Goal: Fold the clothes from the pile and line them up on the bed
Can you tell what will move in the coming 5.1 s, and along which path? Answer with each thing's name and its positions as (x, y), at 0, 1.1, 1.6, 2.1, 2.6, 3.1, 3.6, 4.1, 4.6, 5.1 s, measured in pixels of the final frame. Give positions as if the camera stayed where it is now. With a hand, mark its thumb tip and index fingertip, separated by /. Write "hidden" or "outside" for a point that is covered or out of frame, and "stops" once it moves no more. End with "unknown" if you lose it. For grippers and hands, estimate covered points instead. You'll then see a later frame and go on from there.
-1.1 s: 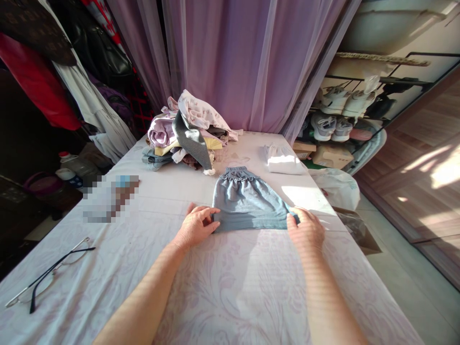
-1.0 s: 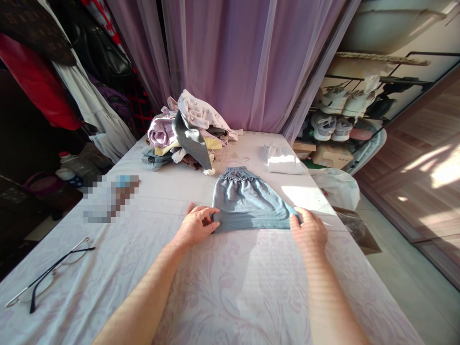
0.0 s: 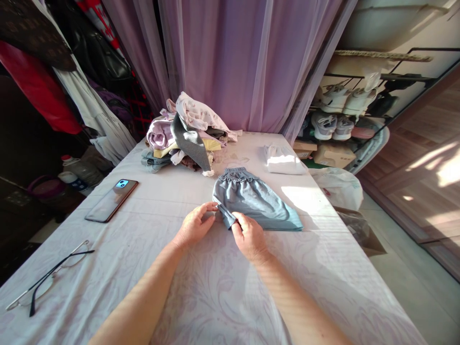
blue shorts: (248, 202) (259, 198) (259, 197) (261, 199) (258, 197) (266, 204) (265, 203) (264, 201) (251, 199) (253, 197)
left hand: (211, 218)/(217, 206) (242, 175)/(240, 177) (236, 188)/(242, 175) (247, 175)/(248, 171) (232, 173)/(240, 171) (260, 174)/(252, 177) (257, 176)/(251, 177) (246, 173)/(247, 174) (214, 180)/(220, 181) (215, 201)/(220, 200)
right hand: (236, 221)/(229, 214) (279, 204)/(274, 203) (280, 204)/(275, 203) (282, 204)/(277, 204) (283, 206)/(277, 203) (296, 212)/(293, 205) (291, 206)/(295, 203) (292, 205)/(291, 204) (232, 227)/(225, 221) (239, 211)/(238, 209)

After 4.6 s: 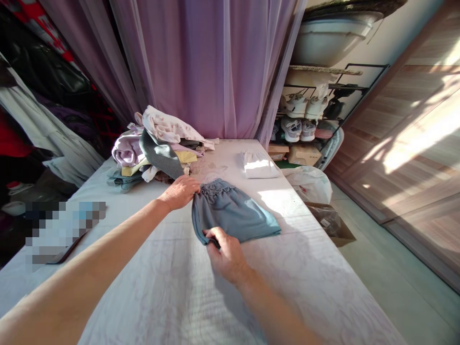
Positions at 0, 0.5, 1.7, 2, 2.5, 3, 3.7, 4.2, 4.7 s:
left hand: (192, 194)/(199, 194) (195, 217)/(200, 215) (219, 221)/(223, 218) (219, 226)/(222, 220) (220, 224)/(223, 210) (199, 236)/(203, 235) (184, 249)/(194, 244) (188, 248)/(189, 249) (188, 251)/(189, 250)
right hand: (211, 245)/(203, 240) (217, 226)/(217, 224) (228, 222)/(228, 212) (236, 221)/(235, 212) (234, 230)/(230, 224) (270, 222)/(272, 214) (273, 223)/(279, 216) (273, 223)/(279, 214) (268, 227)/(271, 227)

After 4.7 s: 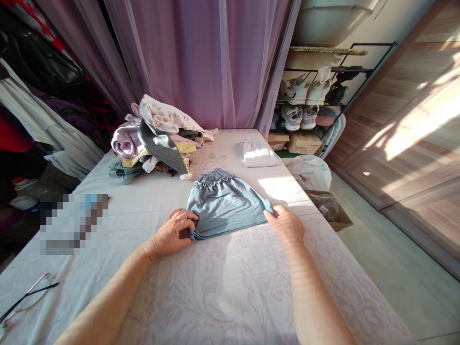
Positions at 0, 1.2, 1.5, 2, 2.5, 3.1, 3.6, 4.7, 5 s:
left hand: (190, 235)/(191, 234) (192, 232)/(195, 231) (190, 225)/(199, 225) (209, 218)/(218, 219) (218, 217)/(224, 212) (217, 234)/(224, 222) (218, 219)/(224, 215) (209, 180)/(207, 187) (208, 185)/(204, 185)
right hand: (267, 212)/(270, 212) (239, 217)/(241, 220) (241, 217)/(240, 220) (242, 217)/(241, 220) (244, 223)/(240, 219) (258, 226)/(240, 218) (247, 224)/(239, 214) (232, 181)/(224, 174) (233, 177)/(232, 171)

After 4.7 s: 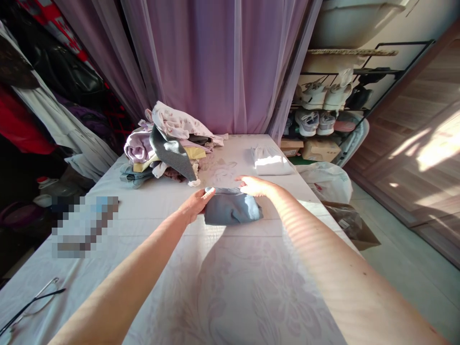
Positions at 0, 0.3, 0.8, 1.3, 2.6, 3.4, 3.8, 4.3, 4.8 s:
blue shorts: (232, 206) (231, 204) (230, 205) (233, 207) (231, 211) (236, 205) (238, 200) (230, 158) (236, 161)
left hand: (218, 188)/(215, 195) (217, 193)/(212, 192) (208, 213)/(204, 201) (219, 207)/(220, 193) (211, 201)/(206, 193) (228, 194)/(223, 194) (227, 184)/(225, 181) (200, 177)/(199, 177) (203, 179)/(202, 178)
right hand: (242, 190)/(233, 181) (242, 185)/(242, 178) (254, 201)/(257, 194) (247, 199)/(244, 189) (231, 199)/(229, 193) (241, 194)/(240, 188) unknown

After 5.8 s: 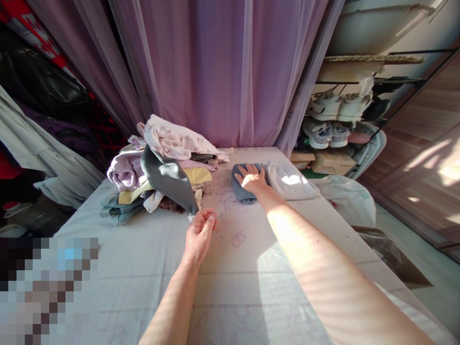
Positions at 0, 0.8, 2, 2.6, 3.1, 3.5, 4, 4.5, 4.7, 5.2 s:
left hand: (216, 214)/(214, 211) (216, 215)/(215, 213) (200, 303)/(211, 295) (206, 273)/(211, 266) (234, 212)/(239, 201) (237, 209)/(242, 199) (236, 209)/(241, 200) (236, 209)/(239, 205) (243, 213)/(242, 194) (243, 212)/(241, 197)
right hand: (237, 175)/(238, 168) (254, 242)/(245, 236) (274, 272)/(264, 264) (266, 241)/(255, 227) (251, 209)/(242, 200) (250, 208)/(244, 200) (249, 211)/(242, 202) (258, 205)/(252, 200) (256, 209)/(248, 193) (254, 207)/(248, 198)

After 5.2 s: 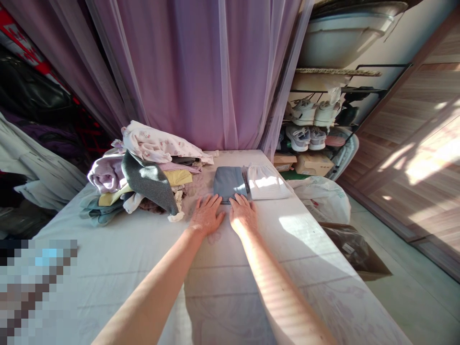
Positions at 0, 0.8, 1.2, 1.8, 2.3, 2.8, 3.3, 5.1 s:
pale pink floral garment: (157, 144) (157, 144) (157, 144) (169, 145) (216, 215) (215, 211) (211, 208) (193, 304)
dark grey garment: (149, 180) (149, 180) (149, 180) (152, 188) (196, 184) (181, 177) (161, 160) (153, 166)
left hand: (222, 212)/(222, 199) (210, 232)/(207, 217) (178, 208)/(182, 192) (157, 157)/(158, 148) (175, 230)/(179, 202) (151, 149)/(156, 145) (153, 177)/(148, 165) (228, 257)/(230, 256)
right hand: (233, 208)/(228, 200) (242, 223)/(236, 216) (245, 226)/(237, 224) (244, 227)/(237, 223) (242, 224)/(238, 217) (235, 226)/(233, 221) (237, 226)/(232, 224) unknown

